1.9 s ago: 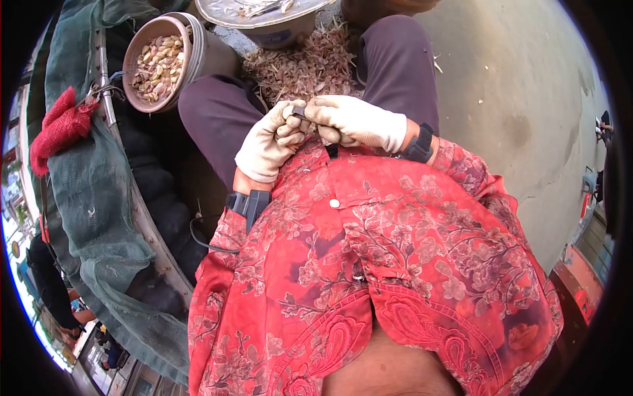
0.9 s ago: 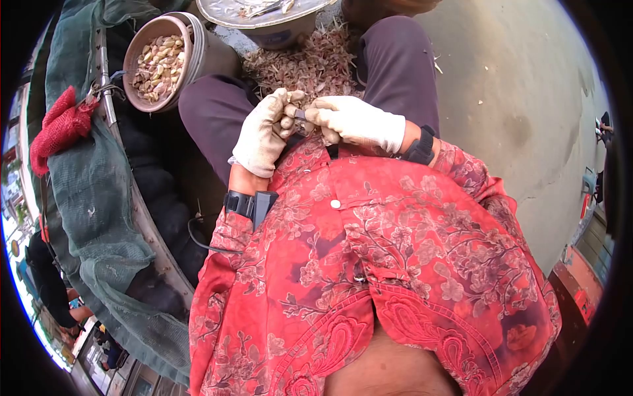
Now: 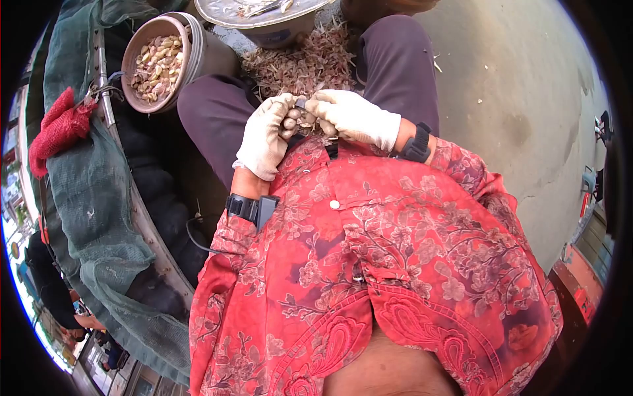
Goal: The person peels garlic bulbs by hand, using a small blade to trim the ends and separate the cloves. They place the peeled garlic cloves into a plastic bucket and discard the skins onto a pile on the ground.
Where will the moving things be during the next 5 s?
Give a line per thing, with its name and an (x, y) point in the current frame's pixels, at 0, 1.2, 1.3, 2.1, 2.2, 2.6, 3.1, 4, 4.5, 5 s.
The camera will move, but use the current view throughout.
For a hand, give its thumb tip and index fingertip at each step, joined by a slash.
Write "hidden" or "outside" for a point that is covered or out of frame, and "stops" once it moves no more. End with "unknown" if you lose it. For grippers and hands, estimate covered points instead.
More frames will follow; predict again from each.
small dark blade: (302, 103) (299, 118) (300, 119) (300, 114) (296, 119) (318, 78) (308, 89) (340, 38) (322, 66) (311, 84)
garlic clove: (296, 105) (291, 118) (290, 119) (292, 116) (286, 116) hidden hidden hidden (286, 100) (280, 107)
left hand: (285, 98)/(294, 100) (282, 94)/(300, 96) (279, 92)/(298, 96) (287, 94)/(302, 101) (282, 91)/(300, 100) (285, 92)/(300, 101) (297, 96)/(303, 108) (294, 89)/(312, 101) (277, 90)/(302, 83) (271, 98)/(292, 90)
right hand: (307, 107)/(310, 122) (307, 114)/(311, 128) (309, 115)/(312, 129) (305, 113)/(309, 129) (302, 120)/(307, 133) (306, 92)/(310, 89) (308, 100)/(309, 102) (332, 43)/(326, 56) (317, 74)/(317, 89) (310, 91)/(312, 106)

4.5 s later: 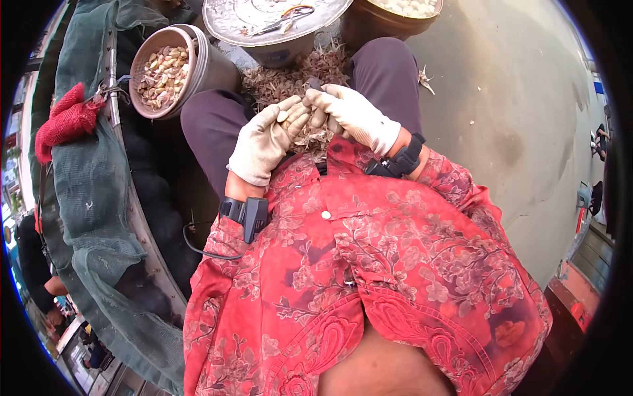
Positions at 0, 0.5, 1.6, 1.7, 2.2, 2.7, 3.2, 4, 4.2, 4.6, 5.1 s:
small dark blade: (315, 85) (305, 101) (294, 123) (295, 124) (292, 124) (286, 124) (286, 130) (288, 123) stops
garlic clove: (283, 116) (277, 122) hidden hidden (283, 119) (277, 122) (281, 129) (280, 123) (279, 124) (281, 124) (284, 124)
left hand: (275, 106)/(298, 100) (269, 113)/(289, 107) (269, 109)/(293, 104) (272, 111)/(294, 106) (272, 111)/(293, 104) (271, 113)/(289, 103) (266, 109)/(285, 100) (271, 116)/(285, 111) (271, 115)/(288, 110) (270, 116)/(287, 111) (267, 116)/(284, 116)
right hand: (311, 92)/(311, 106) (303, 107)/(305, 122) (293, 115)/(298, 139) (294, 116)/(299, 140) (293, 120)/(298, 141) (293, 126)/(300, 144) (291, 130)/(300, 148) (296, 123)/(302, 145) stops

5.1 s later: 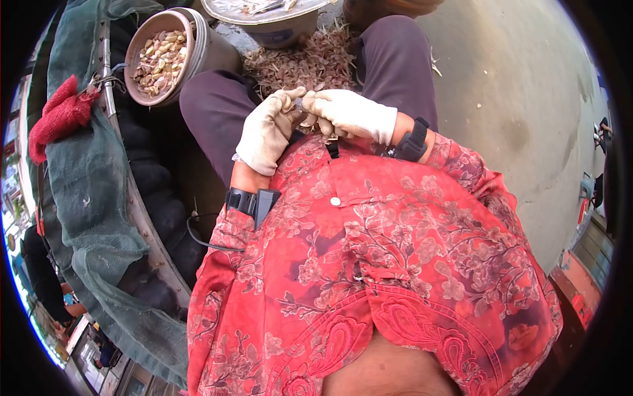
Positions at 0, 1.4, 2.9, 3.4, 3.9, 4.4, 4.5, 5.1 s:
small dark blade: (300, 104) (305, 83) outside outside outside outside stops
orange-handled scissors: (271, 6) (271, 6) (271, 6) (271, 6) (271, 6) outside outside hidden
left hand: (277, 96)/(295, 96) (277, 92)/(300, 89) (286, 68)/(301, 66) (278, 26)/(296, 28) outside outside outside outside
right hand: (305, 104)/(311, 125) (308, 92)/(311, 104) outside outside outside (310, 3)/outside (317, 6)/(312, 1) outside

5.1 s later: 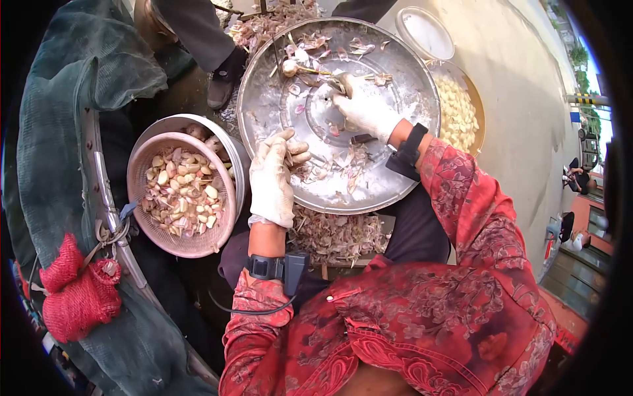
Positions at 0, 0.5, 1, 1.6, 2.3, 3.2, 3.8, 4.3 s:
orange-handled scissors: hidden hidden (363, 151) (384, 240) hidden hidden hidden hidden
garlic bulb with stalk: (291, 67) (291, 66) (315, 148) (343, 247) (348, 324) (364, 323) (370, 321) (365, 314)
left hand: (278, 139)/(289, 131) (274, 136)/(288, 130) (315, 161)/(299, 120) (332, 219)/(338, 203) (342, 300)/(336, 272) (355, 304)/(354, 280) (360, 298)/(358, 273) (342, 292)/(350, 272)
right hand: (334, 96)/(337, 87) (321, 89)/(329, 82) (341, 158)/(346, 161) (371, 224)/(366, 231) (359, 287)/(351, 281) (366, 293)/(362, 283) (363, 301)/(360, 290) (356, 299)/(349, 286)

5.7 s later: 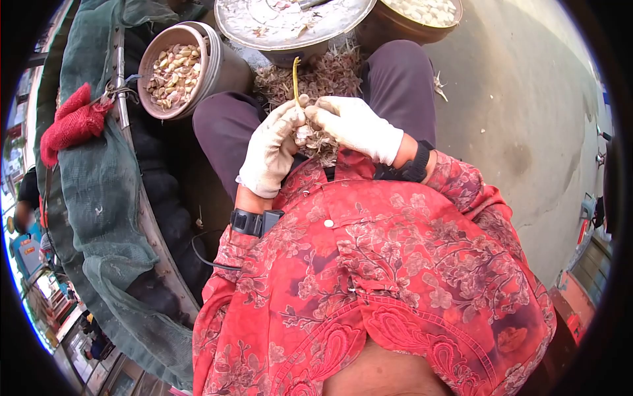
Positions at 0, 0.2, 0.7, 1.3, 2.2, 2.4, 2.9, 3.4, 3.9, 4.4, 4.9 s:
garlic bulb with stalk: (300, 117) (300, 115) (302, 118) (284, 104) (286, 115) (288, 116) (295, 119) (289, 109) (288, 114) (290, 115) (293, 116)
left hand: (292, 113)/(304, 101) (293, 113)/(305, 101) (293, 119)/(310, 109) (273, 103)/(295, 96) (274, 112)/(291, 104) (274, 113)/(292, 105) (286, 117)/(303, 112) (271, 103)/(294, 97) (271, 106)/(297, 102) (274, 107)/(297, 105) (280, 111)/(300, 111)
right hand: (312, 116)/(312, 121) (307, 119)/(309, 124) (304, 120)/(300, 126) (301, 160)/(316, 157) (305, 114)/(310, 119) (307, 115)/(309, 117) (300, 121)/(302, 125) (302, 146)/(313, 149) (309, 116)/(312, 125) (308, 117)/(315, 128) (307, 121)/(319, 127)

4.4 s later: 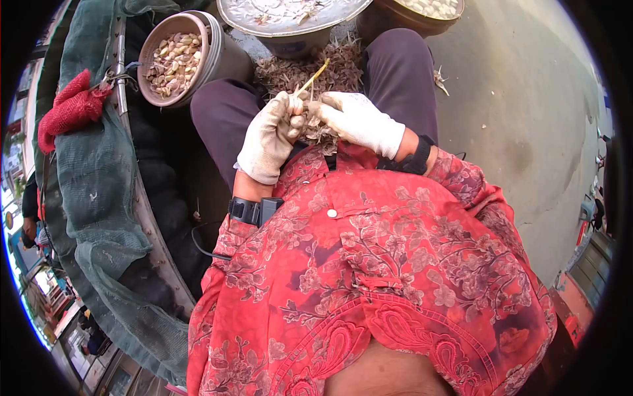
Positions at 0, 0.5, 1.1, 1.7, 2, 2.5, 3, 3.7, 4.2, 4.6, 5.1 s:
left hand: (278, 95)/(302, 94) (284, 99)/(306, 101) (288, 106)/(309, 104) (276, 94)/(289, 106) (273, 94)/(298, 99) (275, 93)/(303, 96) (283, 96)/(302, 107) (283, 94)/(307, 102) (276, 92)/(299, 96) (279, 98)/(300, 96) (287, 100)/(302, 102)
right hand: (314, 107)/(321, 119) (313, 111)/(325, 119) (308, 112)/(316, 130) (307, 130)/(316, 134) (318, 106)/(324, 113) (309, 110)/(310, 120) (304, 112)/(296, 120) (299, 123)/(301, 125) (301, 132)/(306, 136) (311, 113)/(313, 117) (305, 113)/(302, 119)

